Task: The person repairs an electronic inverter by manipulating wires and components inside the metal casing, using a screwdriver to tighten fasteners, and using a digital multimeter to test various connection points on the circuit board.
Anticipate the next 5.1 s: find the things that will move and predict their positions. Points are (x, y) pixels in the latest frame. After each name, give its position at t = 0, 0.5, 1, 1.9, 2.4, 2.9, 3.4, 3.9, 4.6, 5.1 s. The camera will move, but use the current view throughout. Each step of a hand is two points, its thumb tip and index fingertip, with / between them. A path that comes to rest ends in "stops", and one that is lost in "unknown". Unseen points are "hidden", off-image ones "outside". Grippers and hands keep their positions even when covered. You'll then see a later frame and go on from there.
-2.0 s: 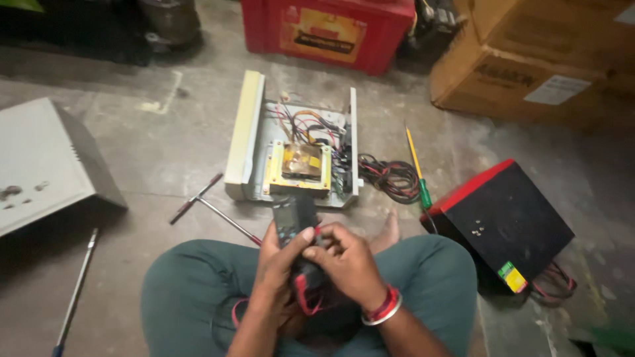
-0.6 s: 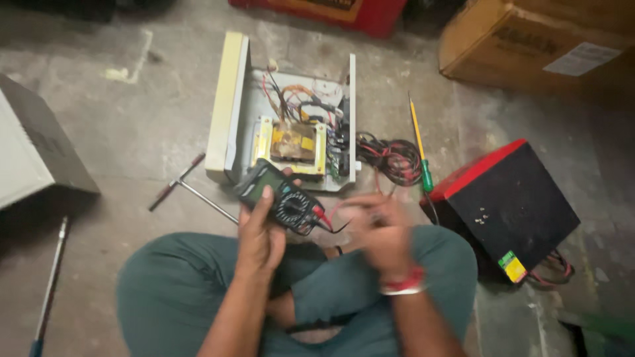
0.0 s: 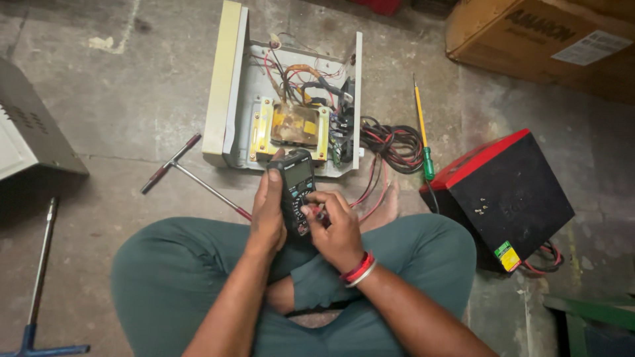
black digital multimeter: (298, 192) (297, 203) (306, 210) (302, 211) (292, 205) (159, 265) (160, 252) stops
red test probe with lead: (316, 211) (303, 226) (299, 251) (304, 239) (350, 182) (376, 149) (329, 210) (315, 186) (309, 193) (337, 170)
black test probe with lead: hidden hidden (309, 255) (310, 243) (348, 196) (388, 148) (347, 213) (359, 192) (347, 191) (400, 143)
left hand: (272, 170)/(285, 150) (279, 166)/(302, 171) (301, 173)/(320, 193) (295, 171)/(315, 200) (277, 164)/(304, 182) (127, 245)/(138, 238) (335, 216)/(334, 196) (319, 183)/(323, 162) (328, 179)/(327, 175) (334, 181)/(334, 163)
right hand: (306, 208)/(312, 195) (303, 220)/(298, 207) (312, 234)/(295, 220) (319, 233)/(292, 227) (335, 184)/(331, 167) (368, 160)/(358, 143) (334, 224)/(320, 214) (361, 186)/(354, 180) (347, 192)/(338, 184) (407, 138)/(408, 121)

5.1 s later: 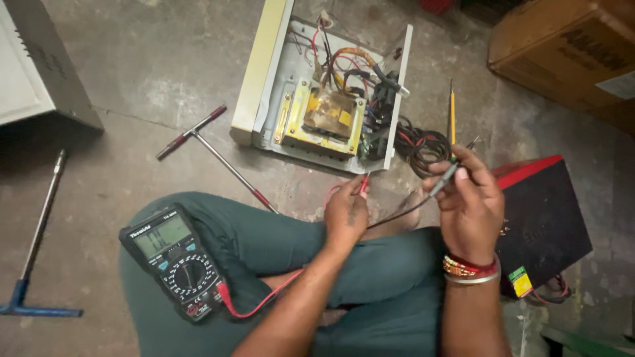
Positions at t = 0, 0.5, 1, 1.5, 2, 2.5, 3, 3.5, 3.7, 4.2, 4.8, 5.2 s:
red test probe with lead: (363, 185) (302, 166) (344, 144) (427, 100) (392, 111) (451, 229) hidden hidden hidden (595, 226) (390, 211) (325, 115)
black test probe with lead: (446, 177) (548, 181) (521, 185) (402, 216) (357, 187) (363, 286) (415, 108) outside (599, 147) (466, 184) (526, 122) (538, 292)
left hand: (359, 196)/(361, 177) (301, 188)/(294, 154) (412, 163)/(417, 109) (432, 109)/(428, 71) (393, 103)/(415, 86) (439, 243)/(454, 216) (325, 215)/(306, 130) (434, 153)/outside (623, 217)/(560, 51) (570, 225)/(511, 238) (454, 209)/(453, 123) (446, 112)/(399, 45)
right hand: (457, 174)/(458, 154) (554, 172)/(551, 161) (502, 197)/(513, 161) (395, 228)/(375, 229) (445, 186)/(459, 159) (334, 226)/(324, 211) (405, 135)/(403, 145) outside (470, 215)/(457, 202) (601, 157)/(532, 103) (551, 113)/(549, 95) (548, 279)/(557, 252)

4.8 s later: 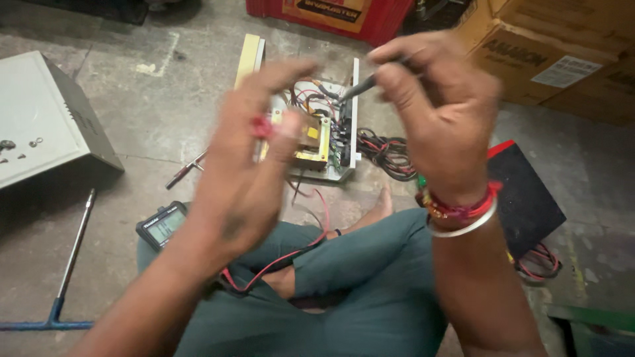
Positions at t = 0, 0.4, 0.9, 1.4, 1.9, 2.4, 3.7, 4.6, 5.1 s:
red test probe with lead: (263, 128) (208, 71) (316, 128) (339, 120) (347, 117) (352, 116) (340, 134) stops
black test probe with lead: (372, 81) (386, 184) (287, 92) (91, 57) (279, 150) (329, 175) (330, 165) stops
left hand: (285, 111)/(298, 76) (254, 53)/(258, 36) (258, 23)/(350, 74) (50, 47)/(79, 25) (308, 145)/(301, 127) (331, 178)/(332, 169) (330, 169)/(330, 159) stops
right hand: (381, 72)/(380, 62) (390, 173)/(391, 154) (356, 138)/(341, 78) (435, 139)/(419, 132) (570, 120)/(563, 101) (360, 114)/(359, 114) (343, 130)/(342, 132) (345, 130)/(346, 129) (340, 132)/(340, 131)

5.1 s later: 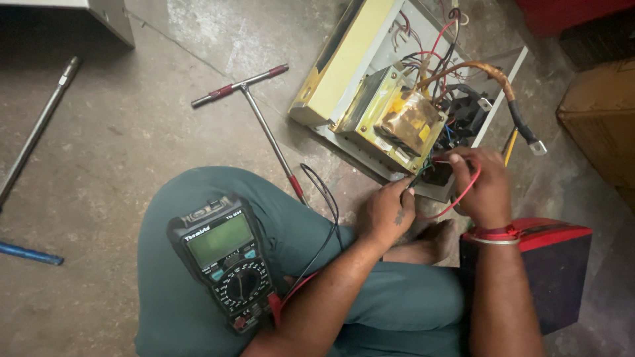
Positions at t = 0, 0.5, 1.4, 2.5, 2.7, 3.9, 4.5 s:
red test probe with lead: (449, 160) (463, 152) (433, 160) (445, 158) (443, 160) (441, 158) (439, 157)
right hand: (453, 157)/(452, 155) (476, 149)/(476, 149) (432, 164)/(429, 156) (448, 160)/(452, 152) (446, 164)/(450, 158) (441, 163)/(446, 159) (440, 160)/(444, 156)

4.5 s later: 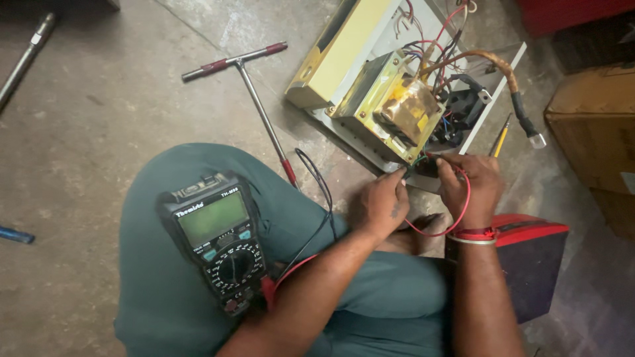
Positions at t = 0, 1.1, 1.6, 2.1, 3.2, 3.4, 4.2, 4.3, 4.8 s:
right hand: (440, 162)/(444, 158) (436, 163)/(438, 154) (435, 160)/(436, 152) (440, 159)/(441, 155) (434, 156)/(434, 149) stops

